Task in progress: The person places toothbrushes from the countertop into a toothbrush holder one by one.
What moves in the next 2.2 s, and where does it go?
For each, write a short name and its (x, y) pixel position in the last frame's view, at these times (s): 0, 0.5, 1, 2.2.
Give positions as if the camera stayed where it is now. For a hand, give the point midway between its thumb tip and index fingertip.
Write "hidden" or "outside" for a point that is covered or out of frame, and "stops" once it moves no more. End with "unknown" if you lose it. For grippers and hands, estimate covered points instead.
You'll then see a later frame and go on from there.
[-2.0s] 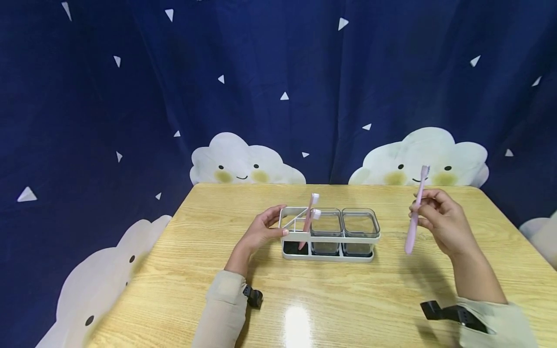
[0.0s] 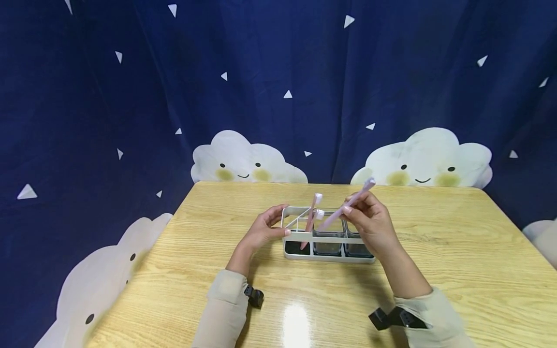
lilac toothbrush: (346, 205) (335, 206) (324, 208) (311, 215)
right hand: (349, 205) (337, 207) (325, 208) (316, 215)

